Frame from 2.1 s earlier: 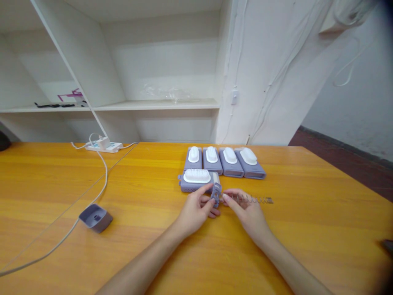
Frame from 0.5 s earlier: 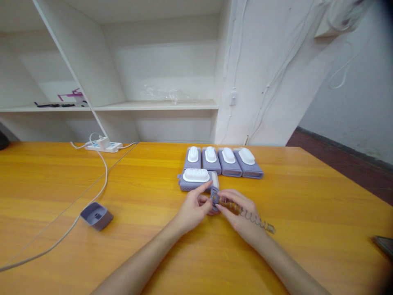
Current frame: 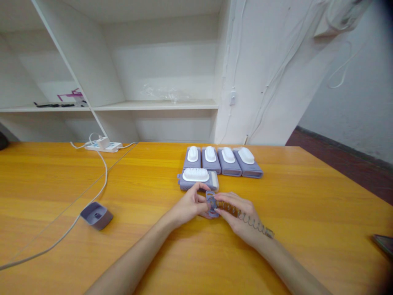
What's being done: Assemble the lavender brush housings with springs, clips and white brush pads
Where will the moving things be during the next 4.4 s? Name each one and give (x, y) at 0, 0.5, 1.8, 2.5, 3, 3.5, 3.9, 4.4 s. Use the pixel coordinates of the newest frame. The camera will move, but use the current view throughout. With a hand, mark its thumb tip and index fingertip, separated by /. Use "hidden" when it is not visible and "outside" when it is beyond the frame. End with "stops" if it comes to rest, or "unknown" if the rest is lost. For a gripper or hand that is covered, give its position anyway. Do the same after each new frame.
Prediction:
small flat lavender clip plate: (211, 205) (212, 203) (213, 203) (214, 205) (214, 211) (213, 213) (214, 213) (213, 198)
long metal spring: (245, 217) (244, 213) (234, 201) (225, 189) (230, 194) (231, 198) (233, 201) (244, 197)
left hand: (216, 205)/(211, 190) (218, 201)/(214, 189) (220, 202)/(214, 191) (218, 203)/(216, 192) (218, 207)/(218, 198) (218, 211)/(222, 203) (219, 211)/(220, 199) (219, 210)/(215, 185)
right hand: (218, 209)/(214, 200) (218, 206)/(215, 197) (216, 201)/(215, 195) (219, 210)/(215, 199) (216, 210)/(213, 202) (216, 212)/(212, 205) (218, 214)/(214, 205) (220, 201)/(216, 193)

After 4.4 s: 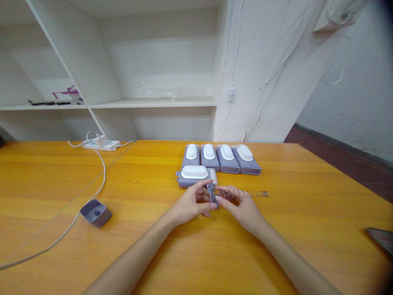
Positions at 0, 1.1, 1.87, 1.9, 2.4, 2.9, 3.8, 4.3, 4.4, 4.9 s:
small flat lavender clip plate: (212, 195) (209, 191) (238, 212) (239, 213) (236, 210) (259, 188) (270, 183) (261, 190) (258, 197) (262, 190)
long metal spring: (242, 193) (235, 185) (246, 192) (246, 192) (239, 194) (244, 183) (248, 184) (240, 191) (238, 195) (240, 192)
hollow lavender end cap: (96, 213) (96, 213) (96, 213) (96, 213) (96, 213) (132, 194) (217, 194) (214, 198) stops
left hand: (217, 207)/(214, 182) (214, 196)/(206, 179) (190, 176)/(179, 187) (188, 175)/(177, 187) (156, 191)/(147, 188) (161, 208)/(159, 203) (215, 203)/(212, 192) (213, 204)/(214, 192) (214, 205)/(215, 191) (218, 207)/(213, 190)
right hand: (218, 198)/(215, 190) (238, 180)/(231, 181) (250, 176)/(239, 175) (250, 177)/(240, 175) (242, 181)/(241, 170) (238, 180)/(236, 176) (229, 185)/(229, 181) (224, 193)/(223, 188) (222, 195)/(222, 189) (225, 195)/(223, 184)

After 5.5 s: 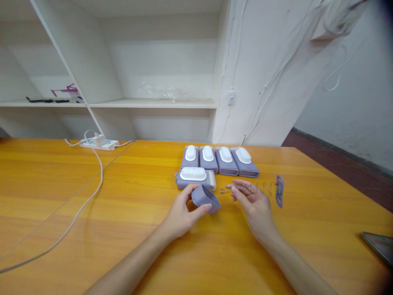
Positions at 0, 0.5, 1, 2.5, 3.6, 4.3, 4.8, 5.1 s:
small flat lavender clip plate: (279, 192) (266, 189) (261, 193) (257, 194) (202, 163) (211, 160) (194, 178) (197, 176)
long metal spring: (249, 189) (241, 193) (236, 196) (235, 196) (186, 168) (194, 169) (177, 175) (181, 174)
hollow lavender end cap: (206, 199) (209, 202) (208, 202) (210, 199) (166, 174) (173, 178) (154, 175) (157, 176)
lavender housing with white brush pad: (196, 178) (196, 178) (196, 178) (196, 178) (196, 178) (210, 196) (222, 185) (222, 186)
left hand: (210, 206)/(206, 191) (209, 209)/(206, 190) (210, 211)/(205, 191) (213, 209)/(206, 192) (163, 169)/(171, 166) (171, 171)/(176, 169) (155, 166)/(158, 168) (158, 166)/(161, 169)
right hand: (234, 187)/(235, 182) (224, 197)/(224, 188) (220, 199)/(220, 192) (216, 200)/(216, 194) (219, 200)/(224, 177) (220, 212)/(223, 186) (227, 200)/(234, 179) (227, 201)/(234, 179)

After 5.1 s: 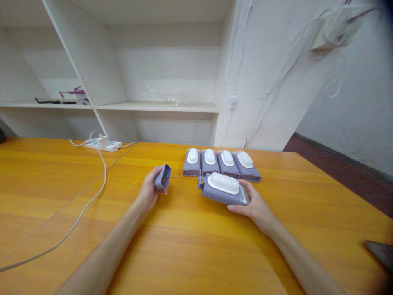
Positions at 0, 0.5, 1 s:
hollow lavender end cap: (163, 178) (164, 180) (171, 182)
left hand: (162, 168)/(165, 171) (165, 171)/(169, 172) (173, 173)/(175, 175)

